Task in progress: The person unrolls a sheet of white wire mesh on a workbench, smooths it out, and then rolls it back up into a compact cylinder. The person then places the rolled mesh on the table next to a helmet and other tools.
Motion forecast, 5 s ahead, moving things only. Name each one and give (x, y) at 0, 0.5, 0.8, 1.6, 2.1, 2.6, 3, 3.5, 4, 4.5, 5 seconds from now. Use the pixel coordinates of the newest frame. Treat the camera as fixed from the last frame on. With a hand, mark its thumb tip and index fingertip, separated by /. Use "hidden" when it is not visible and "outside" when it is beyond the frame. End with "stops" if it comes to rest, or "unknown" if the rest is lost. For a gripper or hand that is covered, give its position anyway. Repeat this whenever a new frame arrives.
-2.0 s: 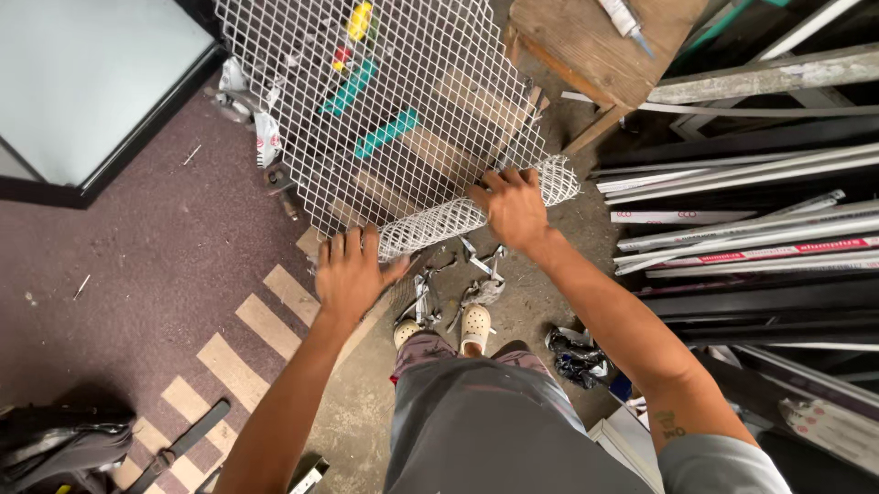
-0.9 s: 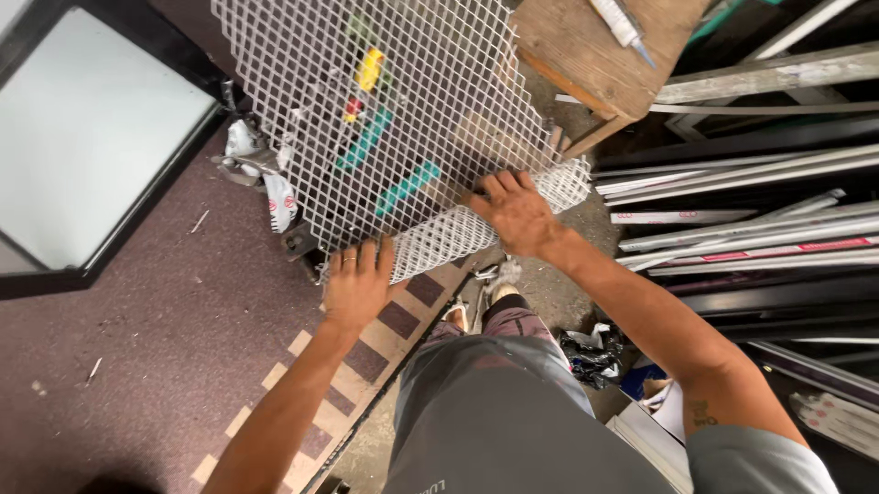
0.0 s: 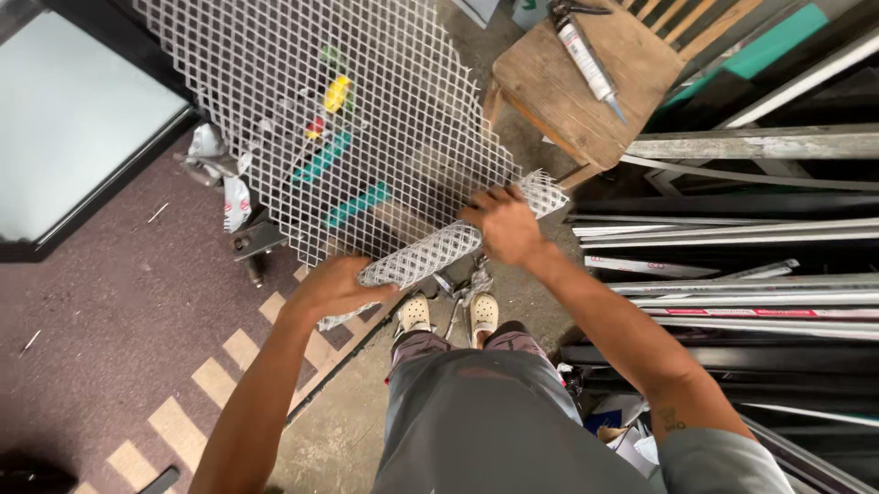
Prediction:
white wire mesh: (378, 165) (366, 164) (368, 164) (394, 176) (390, 177) (377, 165) (380, 166) (370, 148) (361, 130) (374, 153) (384, 189)
left hand: (394, 294)/(367, 272) (384, 241)/(363, 233) (381, 230)/(356, 228) (433, 319)/(399, 278) (431, 302)/(384, 278) (401, 267)/(369, 268) (363, 208)/(357, 160) (359, 212)/(355, 168) (402, 270)/(379, 218) (394, 299)/(381, 251) (382, 313)/(371, 261)
right hand: (491, 234)/(464, 217) (477, 219)/(433, 186) (470, 218)/(421, 187) (488, 247)/(460, 239) (488, 235)/(447, 229) (455, 250)/(432, 211) (431, 270)/(437, 209) (393, 220)/(433, 196) (404, 202)/(423, 171) (478, 262)/(447, 209) (466, 269)/(442, 230)

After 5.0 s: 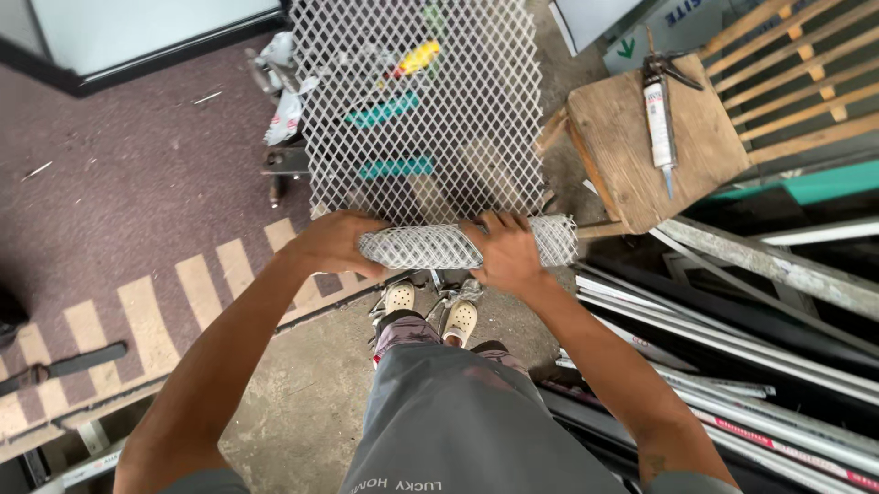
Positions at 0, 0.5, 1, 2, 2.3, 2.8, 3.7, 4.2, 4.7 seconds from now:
white wire mesh: (429, 165) (422, 143) (422, 126) (432, 146) (430, 136) (432, 114) (403, 179) (398, 173) (380, 145)
left hand: (378, 279)/(387, 228) (401, 233)/(361, 217) (395, 206)/(368, 171) (410, 281)/(397, 229) (411, 251)/(397, 200) (436, 192)/(409, 170) (421, 309)/(396, 251) (439, 255)/(393, 226) (399, 185)/(368, 179)
right hand: (473, 272)/(466, 226) (478, 256)/(466, 201) (453, 242)/(472, 187) (504, 252)/(491, 207) (502, 238)/(485, 196) (473, 227)/(469, 156) (478, 268)/(462, 214) (477, 259)/(451, 193) (428, 213)/(440, 158)

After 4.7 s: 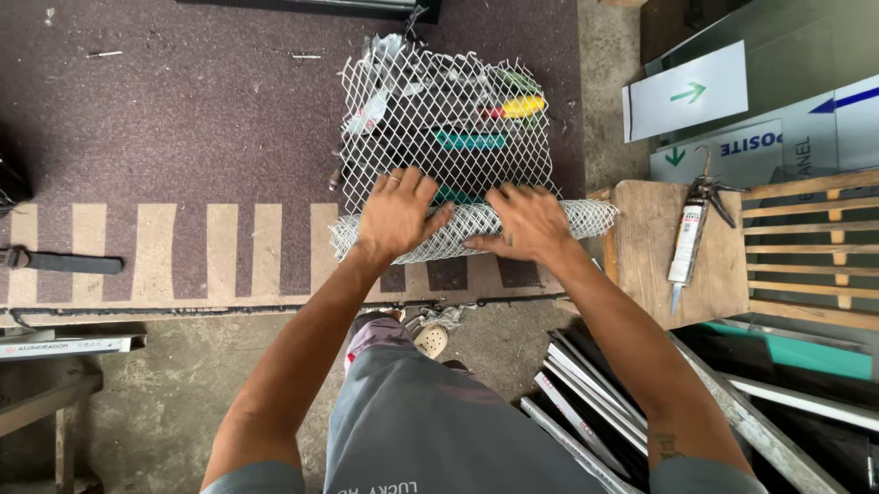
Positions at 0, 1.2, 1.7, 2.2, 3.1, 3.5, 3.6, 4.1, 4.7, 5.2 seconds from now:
white wire mesh: (453, 172) (429, 205) (434, 185) (429, 159) (401, 277) (406, 250) (407, 249) (406, 275) (399, 292) (249, 108)
left hand: (457, 218)/(428, 198) (433, 273)/(402, 226) (428, 232)/(397, 170) (416, 200)/(386, 169) (383, 312)/(366, 255) (395, 232)/(370, 215) (391, 223)/(368, 210) (401, 296)/(369, 252) (349, 310)/(357, 270) outside
right hand: (470, 252)/(500, 204) (444, 285)/(460, 213) (438, 172)/(460, 162) (437, 179)/(447, 140) (420, 314)/(419, 260) (409, 282)/(415, 216) (404, 277)/(414, 213) (420, 313)/(412, 242) (421, 344)/(417, 252) (278, 186)/(244, 80)

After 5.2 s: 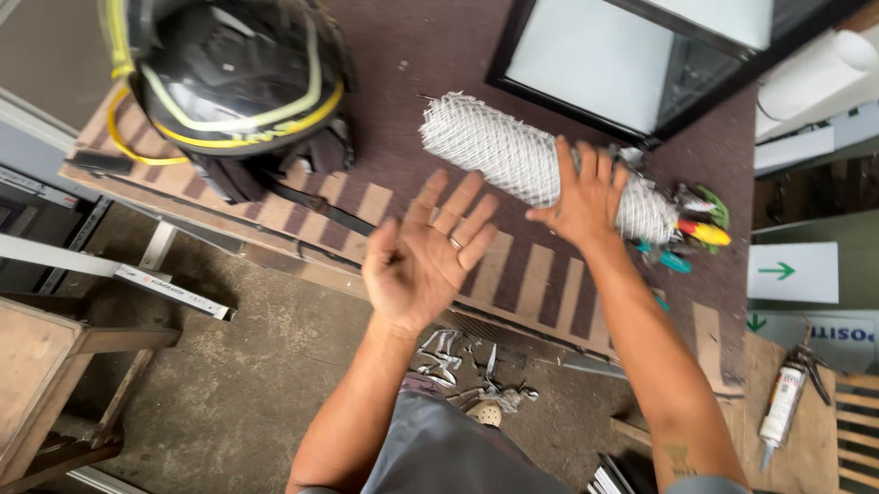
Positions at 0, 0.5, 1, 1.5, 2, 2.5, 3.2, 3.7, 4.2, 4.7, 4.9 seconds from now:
white wire mesh: (538, 165) (519, 143) stops
left hand: (395, 219)/(445, 170) (373, 244)/(330, 130) (349, 270)/(303, 123) (295, 204)/(321, 111) (370, 277)/(413, 188) outside/(553, 417) outside/(494, 413) outside/(249, 347) (102, 452)/(176, 289) (110, 441)/(201, 291) (140, 447)/(226, 304)
right hand: (529, 222)/(560, 147) (437, 231)/(446, 182) (409, 224)/(410, 194) (391, 238)/(412, 184) (455, 277)/(475, 235) (534, 387)/(530, 371) (518, 427)/(517, 411) (343, 425)/(349, 354) (290, 407)/(318, 325) (310, 350)/(320, 331) (313, 350)/(324, 336)

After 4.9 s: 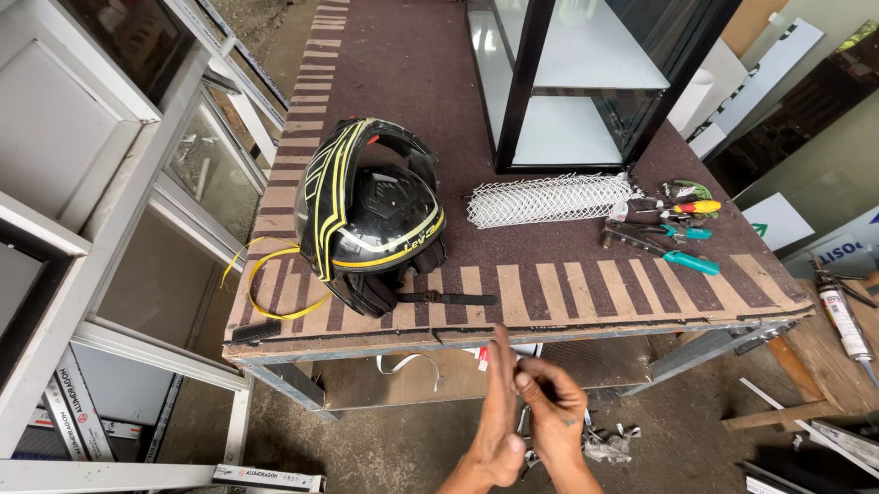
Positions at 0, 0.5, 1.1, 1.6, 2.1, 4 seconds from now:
dark wire mesh sheet: (591, 361) (591, 361) (591, 361) (591, 361) (591, 361) (555, 329)
left hand: (511, 434)/(485, 337) (579, 433)/(536, 337) (649, 438)/(593, 355) (651, 457)/(602, 382) (551, 437)/(539, 395) (479, 341)/(482, 335)
right hand: (519, 382)/(522, 367) (552, 385)/(556, 375) (594, 394)/(598, 385) (595, 417)/(590, 407) (534, 437)/(530, 425) (537, 308)/(543, 297)

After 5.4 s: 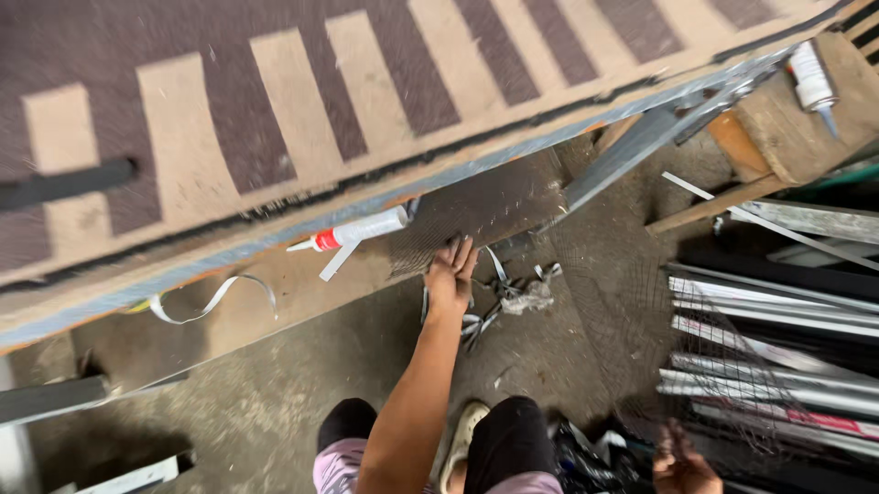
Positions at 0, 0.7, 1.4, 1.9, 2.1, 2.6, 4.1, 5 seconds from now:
dark wire mesh sheet: (618, 336) outside outside outside outside outside hidden outside
left hand: (445, 255)/(452, 247) outside (537, 468)/(568, 402) (393, 166)/(408, 156) (384, 168)/(394, 162) (370, 203)/(323, 202) unknown
right hand: (684, 427)/(671, 412) outside outside outside outside outside (640, 162)/(596, 97) (775, 117)/(750, 25)

